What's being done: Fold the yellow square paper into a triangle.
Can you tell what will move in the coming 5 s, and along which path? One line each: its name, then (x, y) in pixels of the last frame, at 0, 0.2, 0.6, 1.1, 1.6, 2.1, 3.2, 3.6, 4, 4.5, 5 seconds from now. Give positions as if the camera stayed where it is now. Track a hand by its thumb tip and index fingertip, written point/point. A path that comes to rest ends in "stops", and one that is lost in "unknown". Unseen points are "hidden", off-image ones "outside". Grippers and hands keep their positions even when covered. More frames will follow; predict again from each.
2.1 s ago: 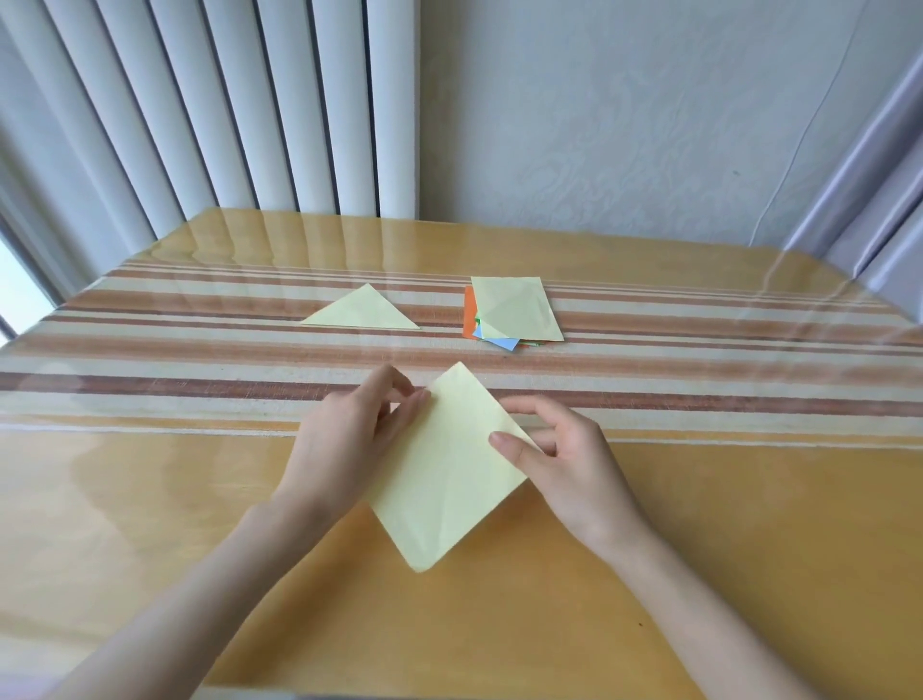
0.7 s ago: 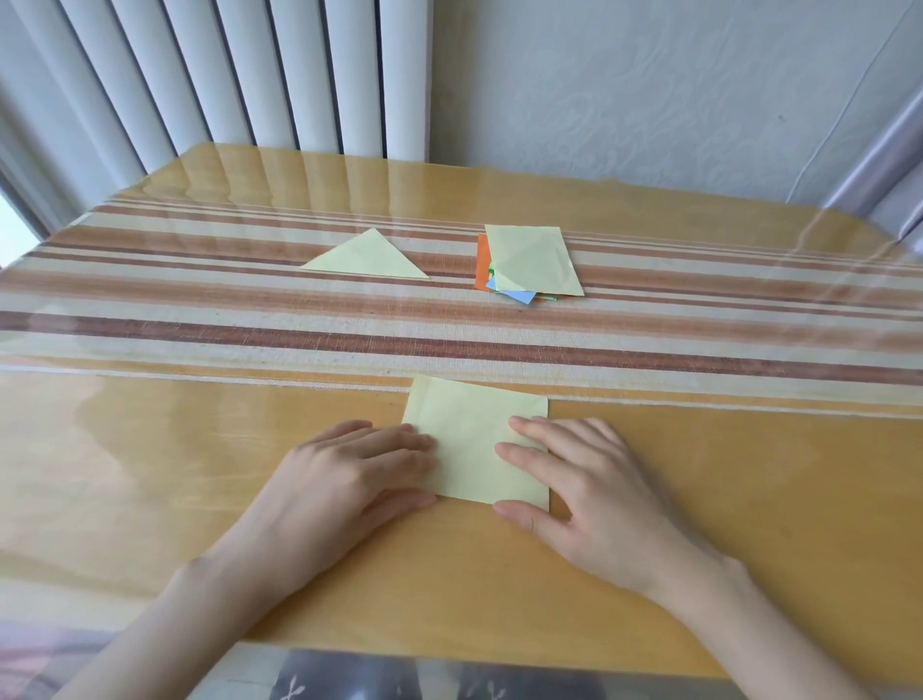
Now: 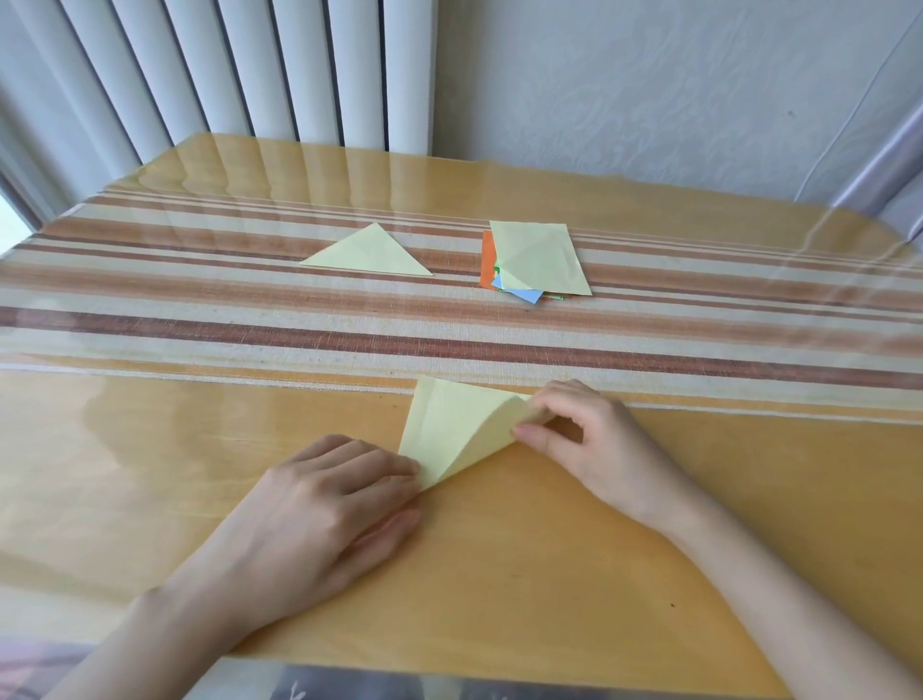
yellow square paper: (461, 424) (455, 416) (448, 421) (455, 408) (457, 419) (472, 404) (454, 427) (470, 501) (493, 453) (494, 462) (461, 449)
left hand: (418, 506)/(417, 497) (407, 500)/(399, 502) (396, 496)/(383, 511) (436, 559)/(445, 452) (432, 557)/(436, 473) (510, 475)/(523, 406) (420, 465)/(385, 462) (417, 426)/(423, 425) (433, 397)/(428, 396) (408, 404)/(410, 414) (419, 456)/(447, 395)
right hand: (510, 430)/(518, 437) (479, 399)/(496, 402) (465, 397)/(496, 387) (471, 493)/(447, 422) (538, 441)/(520, 377) (550, 441)/(525, 371) (527, 444)/(528, 408) (502, 403)/(499, 377) (493, 416)/(486, 391) (509, 412)/(481, 408) (502, 464)/(475, 437)

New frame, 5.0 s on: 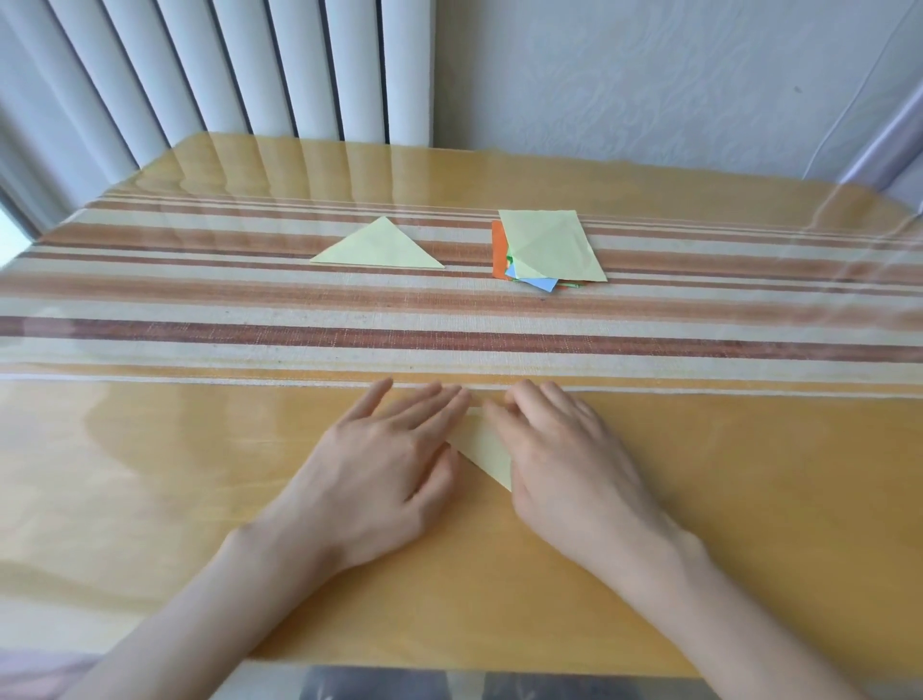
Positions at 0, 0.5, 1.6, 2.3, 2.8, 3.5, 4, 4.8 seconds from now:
yellow square paper: (489, 442) (512, 448) (506, 433) (453, 447) (416, 490) (437, 497) (442, 497) (447, 500)
left hand: (449, 450)/(471, 388) (447, 468)/(444, 412) (436, 417)/(409, 383) (407, 366)/(408, 351) (446, 394)/(443, 371) (446, 434)/(448, 422) (433, 443)/(445, 426) (431, 441)/(446, 422)
right hand: (531, 455)/(501, 429) (593, 461)/(541, 413) (487, 405)/(478, 364) (487, 408)/(479, 396) (464, 400)/(461, 392) (475, 411)/(477, 400) (469, 400)/(469, 389) (471, 396)/(478, 401)

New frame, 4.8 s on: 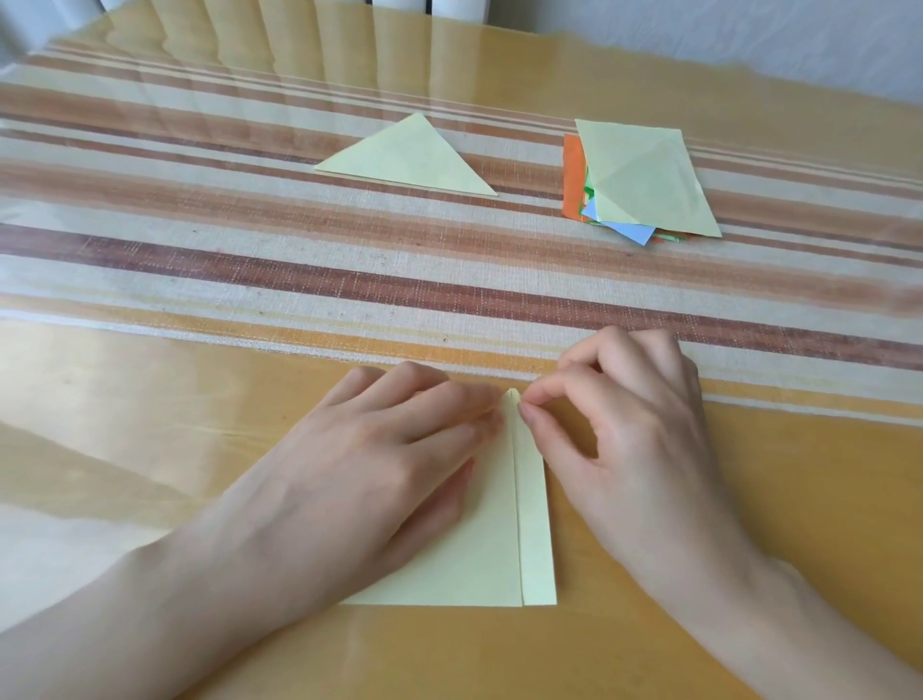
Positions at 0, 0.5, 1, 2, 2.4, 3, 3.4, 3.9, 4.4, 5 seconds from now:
yellow square paper: (483, 543) (485, 542) (489, 543) (489, 542) (489, 540) (487, 536) (485, 537) (465, 532) (538, 429) (576, 400)
left hand: (468, 459)/(487, 424) (466, 460)/(486, 421) (463, 466)/(484, 425) (462, 464)/(483, 420) (464, 474)/(496, 412) (463, 470)/(491, 407) (464, 471)/(491, 410) (442, 435)/(441, 408) (594, 573)/(519, 327) (608, 467)/(540, 312)
right hand: (527, 394)/(537, 401) (522, 405)/(542, 381) (531, 388)/(541, 405) (536, 403)/(531, 407) (543, 414)/(519, 404) (546, 423)/(525, 402) (532, 421)/(520, 393) (575, 474)/(566, 526) (582, 401)/(570, 397) (622, 362)/(612, 358)

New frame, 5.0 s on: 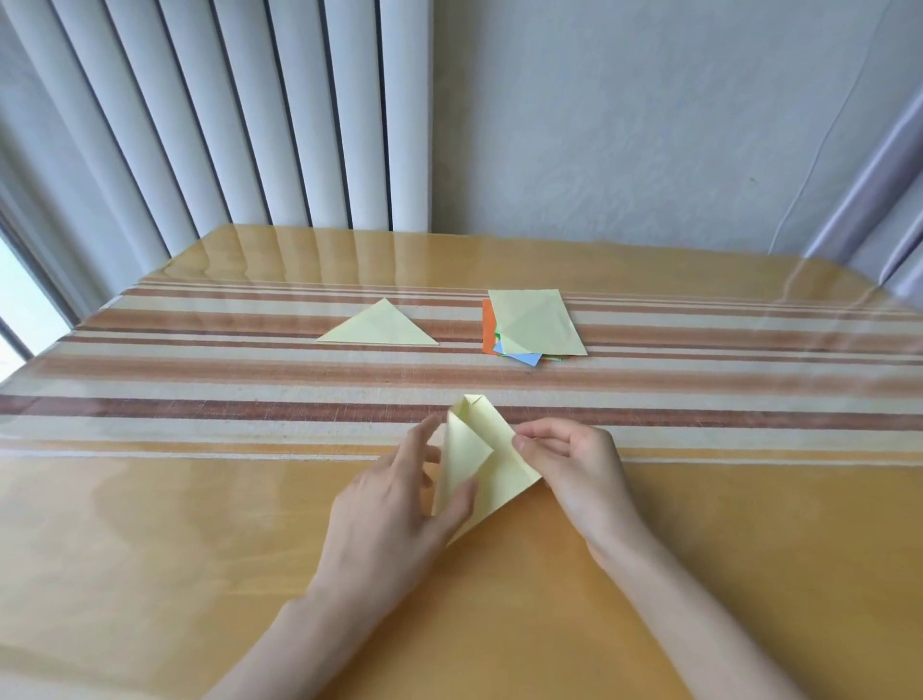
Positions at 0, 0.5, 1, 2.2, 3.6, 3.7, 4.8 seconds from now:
yellow square paper: (480, 462) (468, 483) (469, 465) (494, 468) (513, 456) (514, 437) (507, 432)
left hand: (486, 488)/(451, 412) (436, 446)/(442, 441) (443, 412)/(438, 416) (444, 422)/(436, 432) (447, 443)/(437, 453) (452, 434)/(433, 451) (441, 484)/(450, 461)
right hand: (512, 438)/(505, 436) (507, 430)/(496, 431) (507, 426)/(497, 425) (523, 433)/(507, 431) (590, 447)/(548, 422) (543, 429)/(514, 404) (472, 502)/(470, 431)

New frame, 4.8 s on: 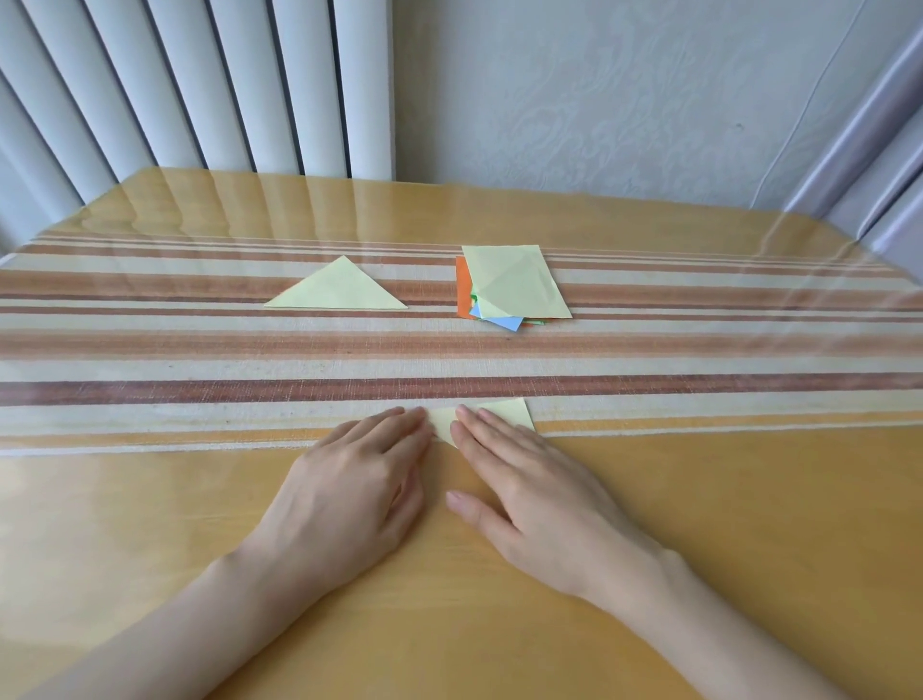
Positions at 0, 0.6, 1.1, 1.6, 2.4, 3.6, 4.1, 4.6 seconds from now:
yellow square paper: (495, 419) (501, 439) (478, 444) (327, 317) (337, 297) (346, 296) stops
creased yellow square paper: (513, 281) (513, 281) (513, 281) (513, 281) (513, 281) (539, 266) (502, 447) (498, 463)
left hand: (415, 472)/(425, 442) (457, 415)/(431, 428) (440, 420)/(413, 427) (270, 300)/(283, 303) (295, 322)/(288, 322) (432, 366)/(419, 333) (471, 442)/(443, 384) (463, 490)/(482, 442)
right hand: (452, 494)/(446, 409) (545, 488)/(540, 487) (502, 487)/(500, 456) (374, 315)/(372, 320) (373, 313)/(389, 328) (611, 260)/(593, 266) (556, 360)/(535, 363) (535, 389)/(528, 387)

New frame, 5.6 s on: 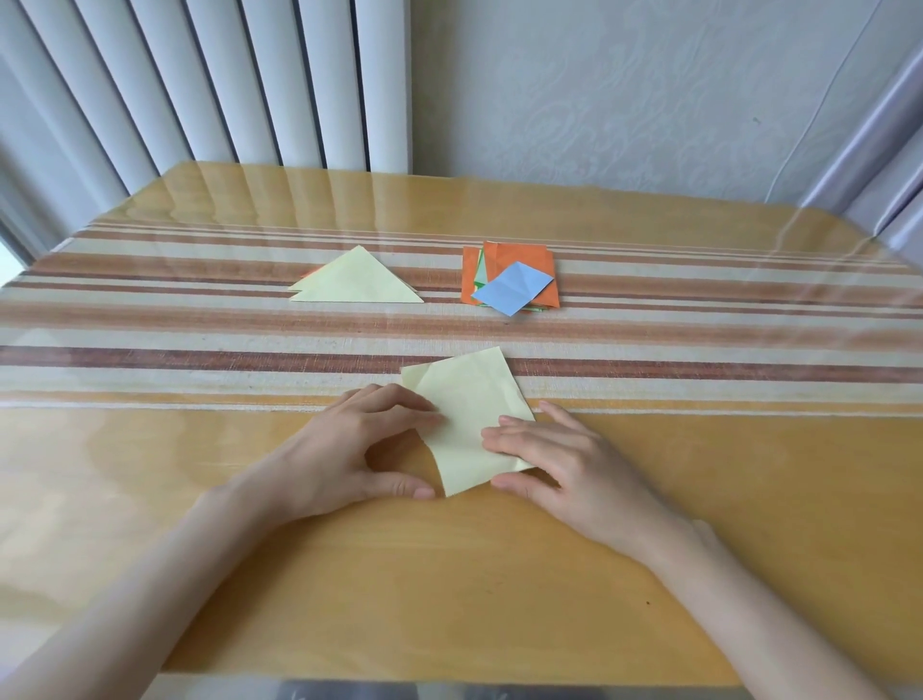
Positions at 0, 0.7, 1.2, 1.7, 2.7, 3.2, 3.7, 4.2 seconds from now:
creased yellow square paper: (469, 414) (486, 401) (483, 415) (481, 422) (474, 422) (474, 415) (475, 419) (479, 426)
left hand: (435, 486)/(445, 419) (440, 392)/(431, 399) (434, 418)/(422, 429) (443, 408)/(417, 427) (446, 411)/(413, 428) (447, 487)/(465, 439) (458, 505)/(490, 431) (462, 507)/(500, 441)
right hand: (489, 472)/(483, 437) (534, 407)/(536, 428) (534, 427)/(537, 438) (535, 434)/(552, 464) (533, 440)/(561, 462) (535, 444)/(529, 421) (505, 508)/(486, 445) (574, 513)/(560, 476)

